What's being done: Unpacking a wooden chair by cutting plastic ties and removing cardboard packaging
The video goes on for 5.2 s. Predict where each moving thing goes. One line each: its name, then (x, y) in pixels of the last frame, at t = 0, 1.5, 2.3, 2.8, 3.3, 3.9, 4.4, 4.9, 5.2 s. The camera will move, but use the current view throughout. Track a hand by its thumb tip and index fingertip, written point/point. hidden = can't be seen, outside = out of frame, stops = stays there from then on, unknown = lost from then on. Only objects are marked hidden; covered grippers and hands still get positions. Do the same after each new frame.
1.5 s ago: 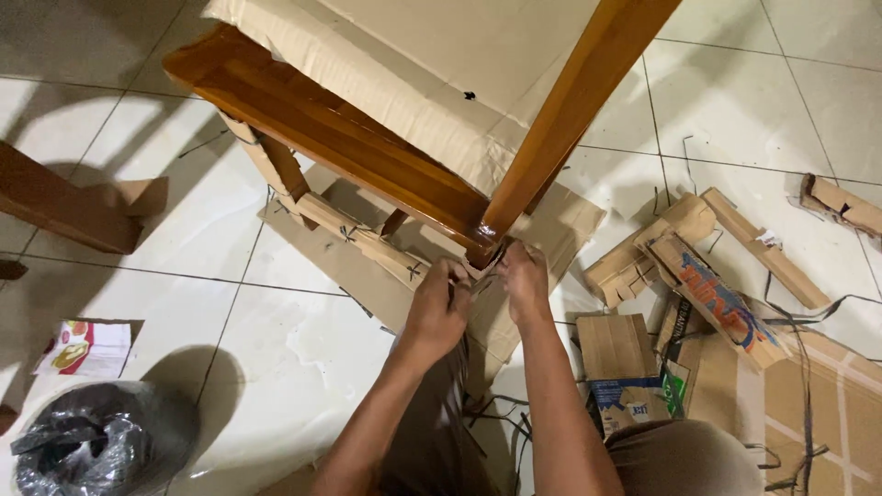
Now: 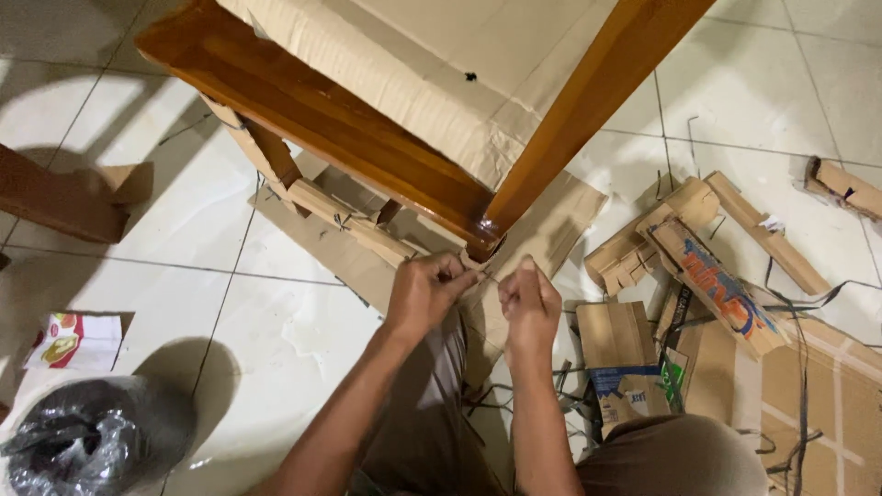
black plastic tie string: (489, 277) (472, 287) (481, 292) (477, 293) (475, 292) (483, 281) stops
left hand: (478, 279)/(456, 281) (465, 300)/(476, 284) (487, 310)/(483, 297) (475, 308)/(471, 301) (465, 306)/(471, 299) (476, 278)/(478, 288) stops
right hand: (513, 261)/(490, 291) (473, 288)/(481, 287) (490, 295)/(484, 289) (485, 298)/(482, 289) (484, 298)/(477, 285) (492, 285)/(482, 282) stops

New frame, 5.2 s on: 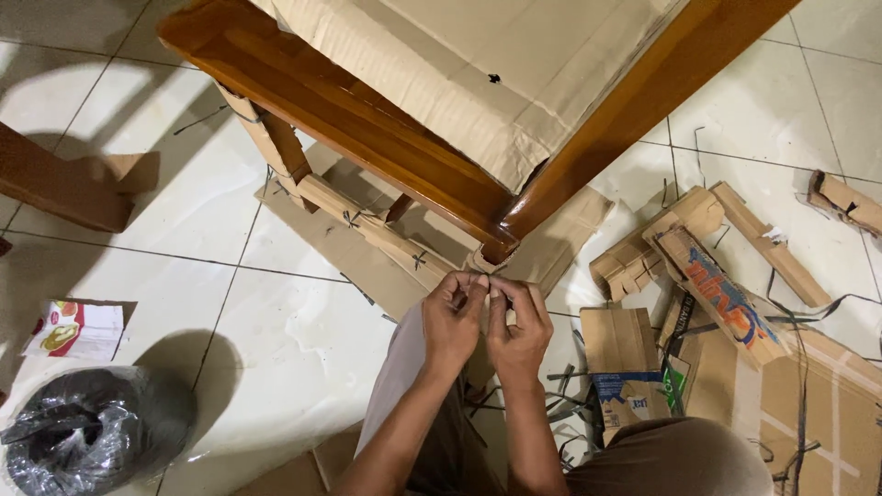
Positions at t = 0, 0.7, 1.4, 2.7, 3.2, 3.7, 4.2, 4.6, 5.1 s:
black plastic tie string: (487, 278) (486, 279) (490, 281) (498, 288) (492, 279) (502, 286) (506, 280) stops
left hand: (481, 280)/(484, 287) (477, 293)/(478, 276) (478, 283)/(481, 279) (478, 273)/(474, 273) (471, 295)/(472, 293) (452, 321)/(454, 324) (438, 320)/(440, 311) (439, 321)/(445, 316) (443, 324)/(450, 320)
right hand: (499, 286)/(491, 278) (499, 283)/(492, 278) (498, 284)/(492, 284) (513, 327)/(507, 309) (468, 347)/(464, 334) (499, 346)/(499, 343) (465, 383)/(468, 375) (467, 371)/(460, 359) (470, 384)/(469, 355)

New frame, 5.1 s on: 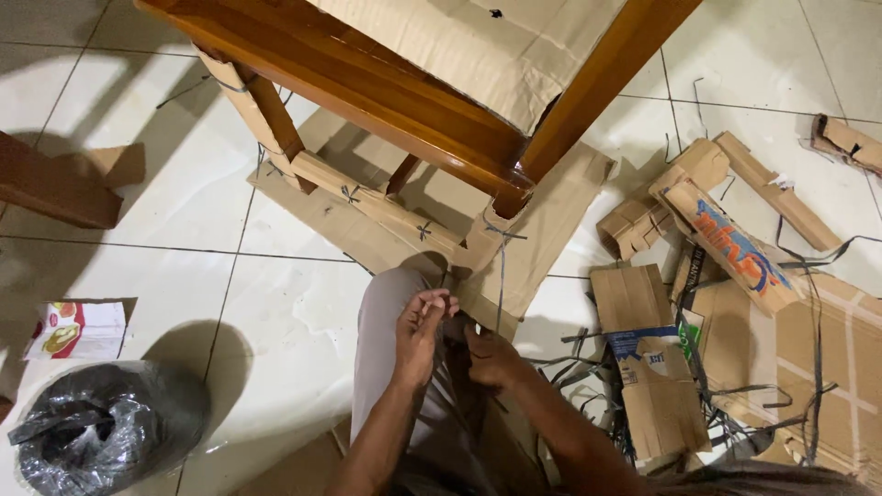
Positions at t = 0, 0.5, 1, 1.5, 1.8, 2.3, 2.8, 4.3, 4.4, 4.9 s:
red-handled scissors: hidden (529, 333) (572, 317) (579, 298) (562, 296) (544, 293) (550, 297) (629, 316) (635, 320) (635, 320)
black plastic tie string: (503, 242) (503, 242) (485, 245) (488, 245) (488, 244) (485, 244) (489, 217) stops
left hand: (440, 298)/(447, 293) (469, 276)/(478, 261) (469, 265)/(473, 269) (469, 262)/(470, 266) (468, 263)/(472, 267) (464, 263)/(471, 266) (463, 276)/(467, 278) (533, 347)/(530, 340) stops
right hand: (472, 358)/(468, 330) (547, 371)/(528, 329) (591, 340)/(563, 298) (568, 318)/(543, 290) (543, 313)/(523, 286) (520, 301)/(510, 278) (524, 308)/(517, 288) (645, 328)/(646, 327) (659, 324)/(661, 317) (670, 306)/(670, 305)

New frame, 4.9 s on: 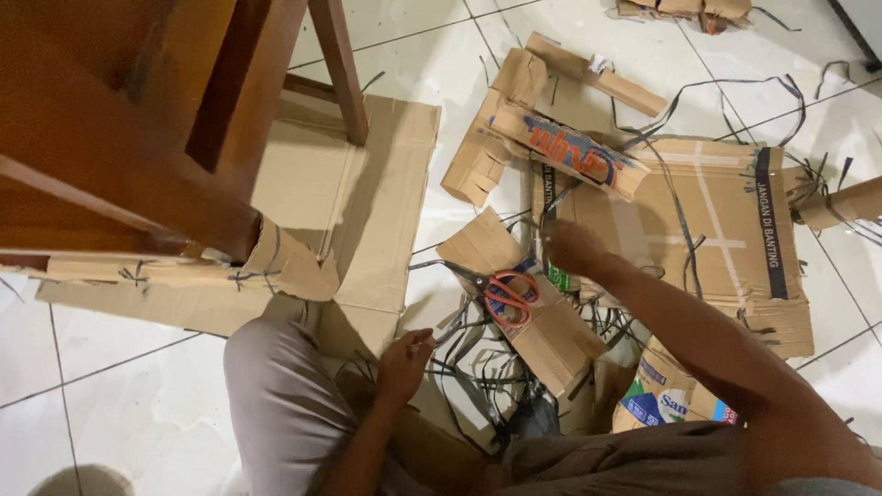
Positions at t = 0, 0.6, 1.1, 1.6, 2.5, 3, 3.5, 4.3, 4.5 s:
black plastic string length: (444, 335) (459, 333) (445, 325) (425, 312) (380, 328) (399, 339) (384, 311) (341, 285) (347, 282)
left hand: (429, 344)/(430, 335) (467, 366)/(466, 362) (448, 328)/(445, 318) (431, 315)/(422, 305) (353, 318)/(356, 333) (401, 341)/(394, 351) (363, 336)/(346, 322) (338, 282)/(267, 257) (338, 265)/(276, 235)
right hand: (552, 245)/(552, 243) (520, 269)/(518, 265) (511, 283)/(509, 278) (453, 341)/(457, 333) (443, 348)/(441, 342) (435, 353)/(422, 329) (423, 320)/(423, 323) (346, 280)/(342, 265) (347, 275)/(330, 260)

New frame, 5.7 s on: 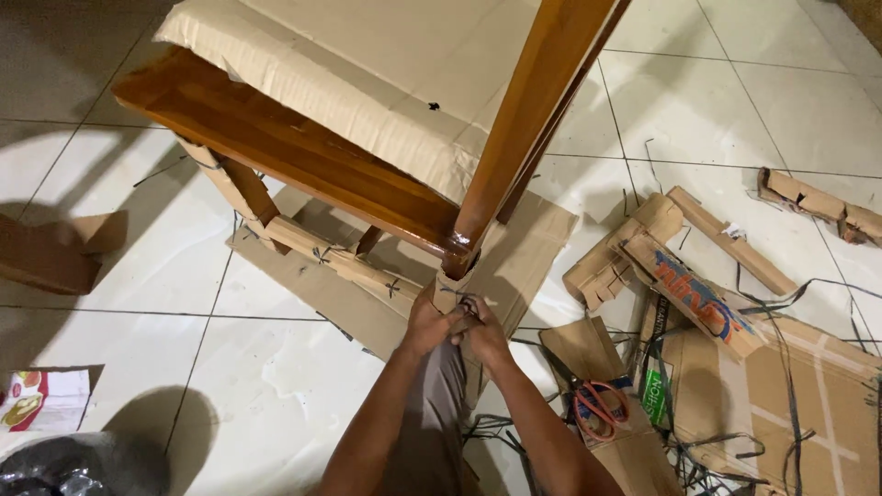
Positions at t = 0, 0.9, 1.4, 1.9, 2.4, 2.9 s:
black plastic string length: (464, 322) (486, 328) (527, 279) (463, 317) (446, 312) (419, 303)
left hand: (465, 309)/(459, 286) (473, 309)/(462, 282) (461, 307)/(456, 288) (463, 304)/(455, 286) (433, 282)/(435, 258) (443, 318)/(416, 268)
right hand: (466, 312)/(461, 296) (501, 323)/(502, 334) (548, 300)/(538, 292) (444, 328)/(451, 285) (436, 313)/(449, 286) (435, 313)/(445, 287)

